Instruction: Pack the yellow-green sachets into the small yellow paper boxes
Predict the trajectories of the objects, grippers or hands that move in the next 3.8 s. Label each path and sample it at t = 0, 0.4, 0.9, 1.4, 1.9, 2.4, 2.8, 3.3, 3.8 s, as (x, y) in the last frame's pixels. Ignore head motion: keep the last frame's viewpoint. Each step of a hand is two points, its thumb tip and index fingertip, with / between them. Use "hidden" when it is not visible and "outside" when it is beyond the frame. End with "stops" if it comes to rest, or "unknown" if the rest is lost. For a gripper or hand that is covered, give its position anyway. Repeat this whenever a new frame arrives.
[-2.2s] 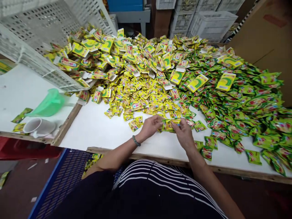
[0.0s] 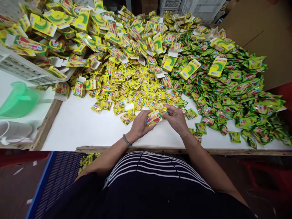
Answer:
small yellow paper box: (154, 119) (152, 123) (149, 124) (150, 123) (148, 122) (150, 123) (149, 124) (147, 126) (85, 132)
left hand: (155, 124)/(152, 112) (156, 119)/(151, 116) (153, 116)/(149, 114) (151, 117)/(149, 110) (148, 113)/(147, 111) (150, 115)/(147, 111) (151, 116)/(150, 113) (149, 115)/(149, 112) (126, 117)/(122, 118)
right hand: (159, 113)/(162, 111) (158, 111)/(157, 111) (154, 116)/(153, 109) (153, 117)/(152, 120) (152, 117)/(154, 116) (153, 116)/(151, 115) (154, 116)/(152, 115) (149, 122)/(146, 117) (170, 120)/(175, 117)

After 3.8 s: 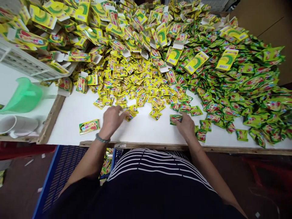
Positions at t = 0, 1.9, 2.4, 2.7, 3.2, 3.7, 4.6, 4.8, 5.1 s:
small yellow paper box: hidden hidden hidden hidden (139, 99) (141, 107) (142, 123) (147, 123) (150, 125)
green sachet: (176, 119) hidden hidden hidden (163, 109) (168, 110) (166, 115) (168, 113) (161, 115)
yellow sachet: (131, 113) hidden hidden hidden (158, 110) (163, 111) (160, 116) (161, 115) (156, 116)
bunch of yellow paper boxes: hidden hidden (126, 63) (136, 76) (136, 76) hidden hidden hidden hidden

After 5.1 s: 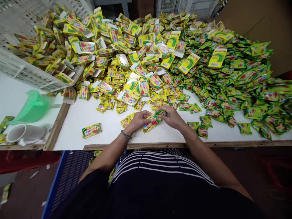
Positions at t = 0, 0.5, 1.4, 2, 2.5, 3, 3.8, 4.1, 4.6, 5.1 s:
small yellow paper box: (151, 124) (149, 121) (146, 120) (148, 118) (149, 120) (148, 122) (93, 128) stops
green sachet: (160, 114) (154, 111) hidden hidden hidden hidden hidden hidden hidden hidden
yellow sachet: (127, 121) (127, 121) (127, 121) (127, 121) (127, 121) (127, 121) (137, 119) (154, 118) (158, 117) (158, 119)
green sachet: (193, 127) (193, 127) (193, 127) (193, 127) (193, 127) (193, 127) (186, 128) (176, 127) (166, 118) (160, 122)
left hand: (157, 122)/(152, 118) (152, 118)/(148, 114) (149, 114)/(145, 109) (148, 113)/(146, 108) (149, 114)/(146, 110) (150, 114)/(147, 110) (138, 126)/(132, 121) (155, 119)/(150, 115) (161, 116)/(155, 114) (160, 121)/(155, 115)
right hand: (158, 114)/(157, 112) (155, 112)/(152, 107) (149, 115)/(149, 114) (151, 112)/(151, 108) (153, 113)/(152, 112) (153, 117)/(150, 111) (184, 124)/(187, 121) (173, 120)/(177, 124) (165, 113)/(168, 117) (158, 119)/(159, 117)

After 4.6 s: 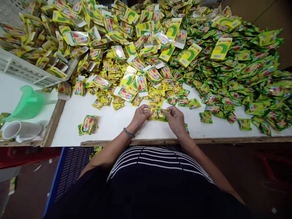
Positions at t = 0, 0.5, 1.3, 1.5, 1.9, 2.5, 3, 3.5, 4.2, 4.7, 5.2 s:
small yellow paper box: (125, 94) (125, 94) (123, 99) (131, 109) (143, 115) (147, 119) (147, 121) (145, 118) (148, 120) (146, 122) (84, 124)
yellow sachet: (154, 113) (154, 116) (149, 116) (149, 114) (158, 105) (153, 109) (151, 112) hidden hidden hidden hidden
green sachet: (162, 115) (155, 119) (150, 119) (150, 117) (161, 103) (156, 107) (152, 111) hidden hidden hidden hidden
left hand: (157, 113)/(151, 110) (155, 118)/(151, 112) (130, 104)/(127, 96) (134, 114)/(131, 100) (147, 116)/(143, 113) (153, 117)/(150, 113) (154, 119)/(152, 114) (150, 112)/(145, 105) (152, 117)/(147, 108) (151, 115)/(149, 108) (107, 119)/(101, 114)
right hand: (162, 109)/(164, 114) (154, 116)/(156, 113) (150, 122)/(149, 115) (149, 118)/(149, 113) (155, 106)/(158, 101) (154, 108)/(155, 105) (153, 112)/(152, 112) (152, 113)/(151, 112) (152, 112)/(152, 111) (151, 118)/(148, 111) (176, 119)/(179, 120)

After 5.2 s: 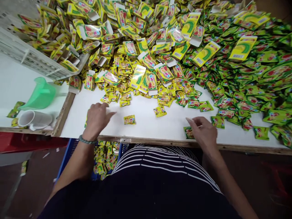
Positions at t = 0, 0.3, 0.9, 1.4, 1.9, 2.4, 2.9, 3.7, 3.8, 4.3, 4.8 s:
small yellow paper box: (94, 116) (110, 112) stops
small yellow paper box: (152, 82) (152, 82) (152, 82) (152, 82) (151, 77) (153, 100) (157, 107) (160, 117) (159, 117) (157, 116) (156, 113)
yellow sachet: (130, 120) (140, 116) (168, 118) (175, 116) (177, 120) (168, 111) (187, 110) (165, 106) (163, 108) hidden hidden
green sachet: (189, 132) (189, 133) (182, 119) (192, 116) (193, 119) (179, 111) (203, 109) (175, 103) (169, 105) hidden hidden
left hand: (116, 113)/(110, 107) (141, 119)/(139, 117) (169, 125)/(169, 121) (172, 109)/(173, 101) (159, 84)/(148, 70) (147, 100)/(142, 97) (159, 108)/(156, 106) (167, 114)/(165, 109) (165, 114)/(164, 109) (164, 115)/(162, 104) (164, 110)/(157, 100)
right hand: (187, 120)/(190, 121) (182, 128)/(189, 128) (168, 117)/(168, 113) (176, 116)/(176, 115) (179, 117)/(181, 118) (168, 113)/(168, 110) (182, 109)/(184, 109) (169, 105)/(169, 106) (166, 108)/(165, 110) (162, 106)/(161, 110) (164, 107)/(162, 108)

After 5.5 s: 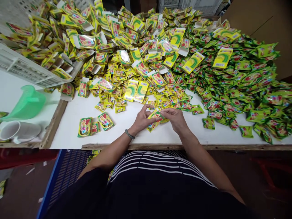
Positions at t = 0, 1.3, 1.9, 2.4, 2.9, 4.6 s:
small yellow paper box: (155, 119) (104, 125) stops
small yellow paper box: (131, 90) (131, 90) (131, 90) (131, 90) (131, 90) (133, 96)
yellow sachet: hidden (162, 118) (164, 119) (163, 112) (159, 113) (165, 115)
green sachet: hidden hidden (185, 101) (177, 107) hidden (169, 114)
left hand: (161, 119)/(153, 109) (111, 111)/(107, 110) (140, 105)/(136, 103) (164, 118)/(160, 114) (161, 118)/(159, 114) (135, 101)/(133, 92)
right hand: (159, 112)/(159, 112) (162, 117)/(160, 117) (181, 104)/(180, 105) (175, 109)/(178, 105) unknown

